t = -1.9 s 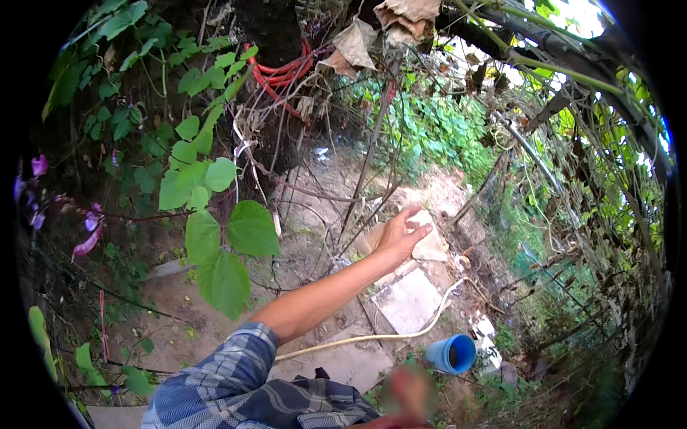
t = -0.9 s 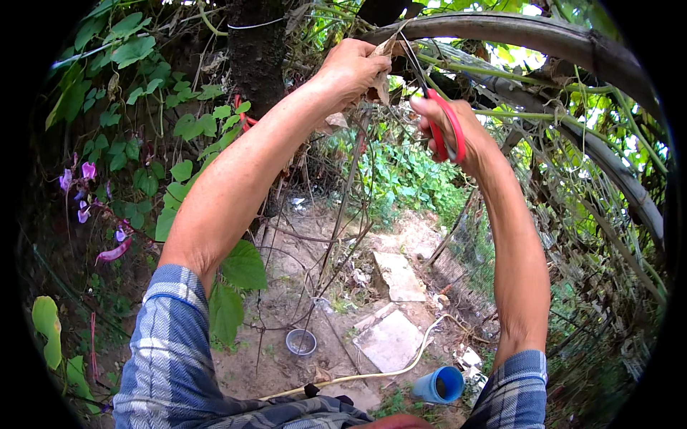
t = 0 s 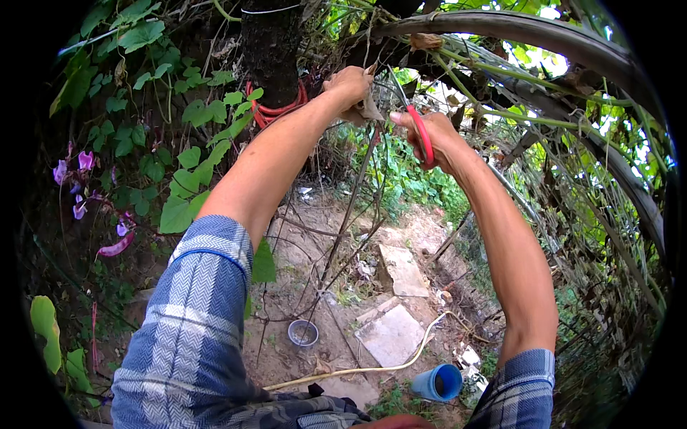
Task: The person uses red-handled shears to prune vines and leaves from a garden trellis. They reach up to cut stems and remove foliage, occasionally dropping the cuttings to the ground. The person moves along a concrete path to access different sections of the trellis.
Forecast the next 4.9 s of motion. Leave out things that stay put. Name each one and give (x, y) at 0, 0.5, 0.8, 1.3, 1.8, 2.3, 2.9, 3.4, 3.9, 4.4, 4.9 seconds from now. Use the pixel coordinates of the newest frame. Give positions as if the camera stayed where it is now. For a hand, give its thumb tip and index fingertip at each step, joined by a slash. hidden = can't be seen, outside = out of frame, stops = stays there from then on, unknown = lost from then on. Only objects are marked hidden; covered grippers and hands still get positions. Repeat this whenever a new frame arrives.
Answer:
red-handled shears: (412, 112) (384, 58) (394, 70) (373, 350) outside outside outside outside (422, 419) (445, 389) (456, 345)
bunch of dried brown leaves: (367, 104) (368, 109) (388, 126) (295, 352) (267, 387) (294, 377) (316, 355) (329, 336) (358, 312) (367, 301) (384, 276)
left hand: (370, 77)/(360, 81) (361, 71)/(353, 78) (364, 91)/(360, 100) (291, 330)/(287, 324) (266, 367)/(272, 369) (299, 361)/(305, 360) (326, 333)/(331, 335) (338, 320)/(342, 322) (367, 298)/(369, 300) (373, 288)/(375, 289) (386, 262)/(388, 264)
right hand: (392, 115)/(414, 137) (363, 61)/(389, 80) (374, 77)/(398, 93) (362, 357)/(371, 362) outside outside outside outside (417, 415)/(419, 423) (438, 388)/(442, 392) (452, 344)/(455, 345)

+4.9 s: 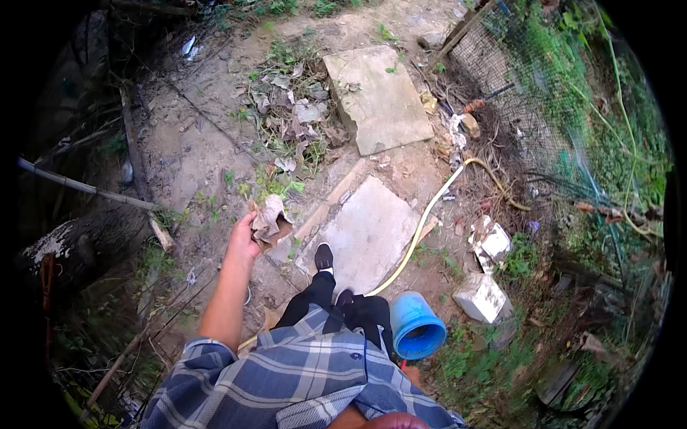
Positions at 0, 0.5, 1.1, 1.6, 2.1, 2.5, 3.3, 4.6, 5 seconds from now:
red-handled shears: (404, 365) (473, 274) (476, 114) (462, 85) (460, 74) (454, 50) (452, 21) outside outside
bunch of dried brown leaves: (270, 222) (237, 152) hidden hidden hidden hidden hidden hidden hidden
left hand: (252, 212)/(262, 208) (210, 153)/(220, 149) (283, 223)/(290, 235) (296, 44)/(295, 50) (318, 129)/(320, 135) (339, 60)/(337, 65) (321, 18)/(323, 23) outside outside
right hand: (399, 359)/(402, 365) (468, 262)/(472, 269) (468, 117)/(476, 124) (456, 86)/(468, 93) (456, 75)/(465, 82) (450, 49)/(458, 56) (449, 23)/(455, 24) outside outside

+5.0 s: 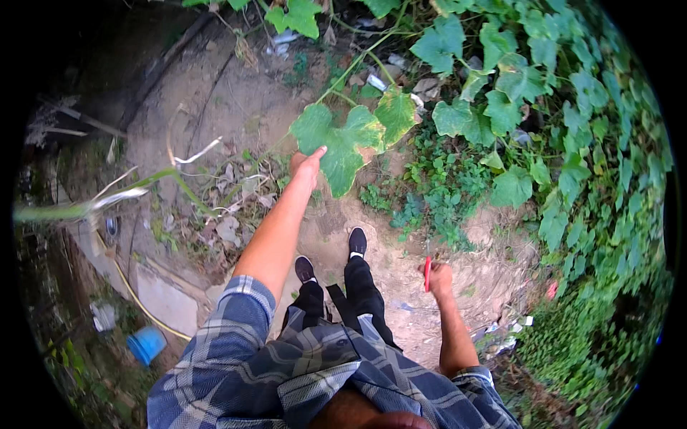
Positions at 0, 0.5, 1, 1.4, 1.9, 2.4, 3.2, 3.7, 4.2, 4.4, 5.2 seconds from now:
red-handled shears: (427, 265) (366, 146) (343, 150) (391, 214) (376, 267) (374, 249) (397, 209) (426, 112) outside outside outside
large green leaf with yellowed edge: (339, 144) (356, 178) (345, 199) (267, 251) (243, 222) stops
leafy vine shoot with small gourd: hidden hidden hidden hidden outside outside outside outside (184, 59) (151, 75) outside
left hand: (325, 149)/(317, 153) (337, 196)/(330, 196) (326, 217)/(323, 216) (252, 263)/(246, 265) (204, 260)/(188, 259) (224, 297)/(222, 300) (130, 106)/(151, 90) outside (182, 15)/(203, 15) (151, 33)/(177, 29) (210, 2)/(219, 9)
right hand: (416, 266)/(425, 272) (362, 156)/(380, 151) (344, 147)/(351, 142) (386, 217)/(399, 219) (368, 270)/(381, 275) (363, 254)/(378, 259) (382, 216)/(396, 224) (403, 131)/(429, 132) outside (291, 3)/outside (346, 24)/(388, 26)

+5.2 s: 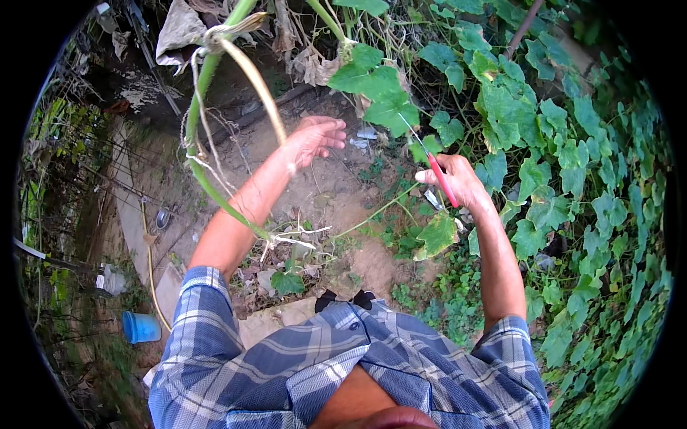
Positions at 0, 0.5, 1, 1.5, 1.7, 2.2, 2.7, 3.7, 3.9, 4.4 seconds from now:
red-handled shears: (433, 162) (428, 209) (415, 181) (381, 125) (377, 126) (382, 134) (348, 199) (391, 161) (432, 230) (421, 303)
leafy vine shoot with small gourd: (393, 113) (358, 117) (316, 108) (298, 125) (290, 127) (287, 136) (284, 149) (368, 121) stops
left hand: (340, 123)/(343, 128) (335, 97)/(336, 104) (299, 102)/(300, 102) (281, 122)/(288, 121) (275, 129)/(282, 128) (275, 143)/(283, 139) (274, 153)/(277, 152) (294, 151)/(295, 159) (266, 168)/(270, 175) (231, 286)/(237, 288)
right hand: (417, 179)/(440, 180) (413, 217)/(429, 223) (400, 194)/(419, 198) (369, 143)/(398, 139) (367, 145)/(394, 141) (371, 150)/(399, 150) (337, 204)/(348, 217) (377, 166)/(395, 172) (419, 233)/(434, 243) (411, 305)/(427, 311)

